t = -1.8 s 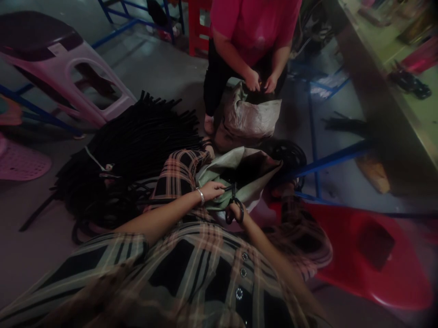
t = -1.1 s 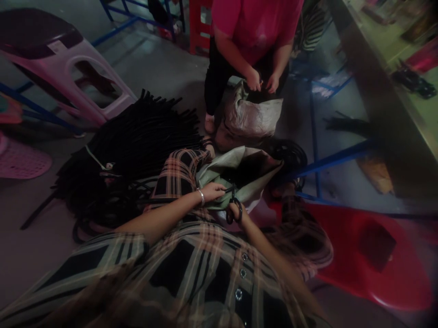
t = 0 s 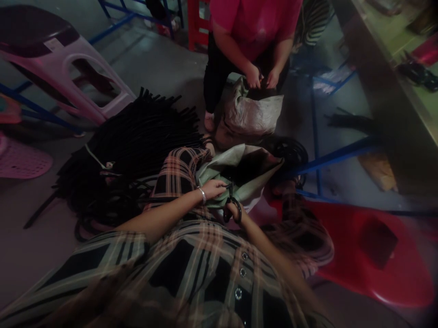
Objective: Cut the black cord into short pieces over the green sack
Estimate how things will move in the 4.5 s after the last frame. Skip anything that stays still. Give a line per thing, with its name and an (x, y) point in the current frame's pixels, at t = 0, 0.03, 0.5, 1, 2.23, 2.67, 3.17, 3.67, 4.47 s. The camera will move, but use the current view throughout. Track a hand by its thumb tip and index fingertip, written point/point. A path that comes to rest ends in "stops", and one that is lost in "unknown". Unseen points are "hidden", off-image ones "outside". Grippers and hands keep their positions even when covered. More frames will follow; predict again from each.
left hand: (227, 191)/(229, 189) (227, 190)/(229, 189) (222, 190)/(224, 189) (216, 185)/(219, 183) (222, 190)/(224, 186) (223, 189)/(224, 185) (221, 193)/(224, 190) (221, 187)/(221, 184) (223, 190)/(224, 187)

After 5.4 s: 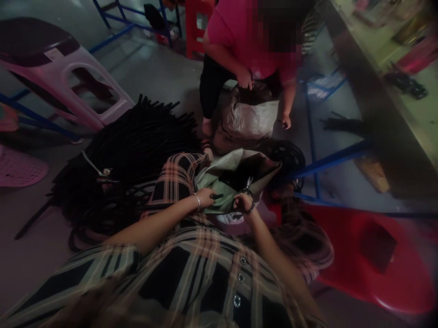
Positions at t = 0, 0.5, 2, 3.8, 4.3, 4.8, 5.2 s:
black-handled scissors: (246, 192) (270, 158) (231, 191) (241, 182) (243, 185) (252, 187) (231, 197)
black cord: (216, 196) (207, 196) (210, 199) hidden (223, 197) (219, 181) (217, 180)
left hand: (212, 202)/(216, 199) (204, 199)/(206, 197) (204, 206)/(205, 203) unknown
right hand: (239, 195)/(236, 198) (265, 154)/(258, 161) (225, 195)/(227, 198) (232, 182)/(237, 187) (235, 181)/(239, 189) (245, 182)/(242, 189) (224, 197)/(224, 202)

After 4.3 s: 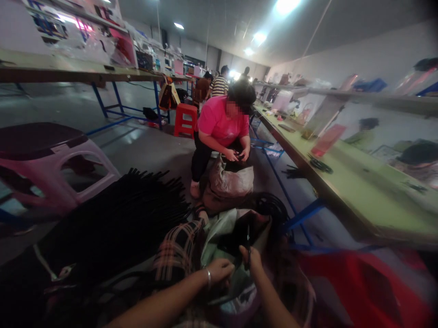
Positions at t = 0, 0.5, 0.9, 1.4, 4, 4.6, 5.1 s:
black-handled scissors: (248, 249) (258, 250) (241, 268) (237, 269) (233, 276) stops
black cord: (232, 271) (225, 250) (223, 249) (227, 255) (224, 255) (224, 255) (226, 259)
left hand: (237, 266)/(232, 274) (228, 246)/(224, 255) (224, 245)/(223, 250) (229, 257)/(227, 260) (226, 260)/(225, 263) (226, 259)/(223, 263) (227, 264)/(225, 267)
right hand: (240, 246)/(245, 255) (251, 246)/(249, 254) (235, 270)/(235, 277) (232, 275)/(232, 284) (230, 285)/(231, 298) stops

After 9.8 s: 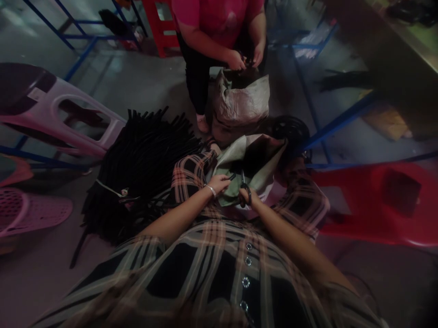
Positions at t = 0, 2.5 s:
right hand: (239, 191)/(239, 198) (232, 195)/(231, 195)

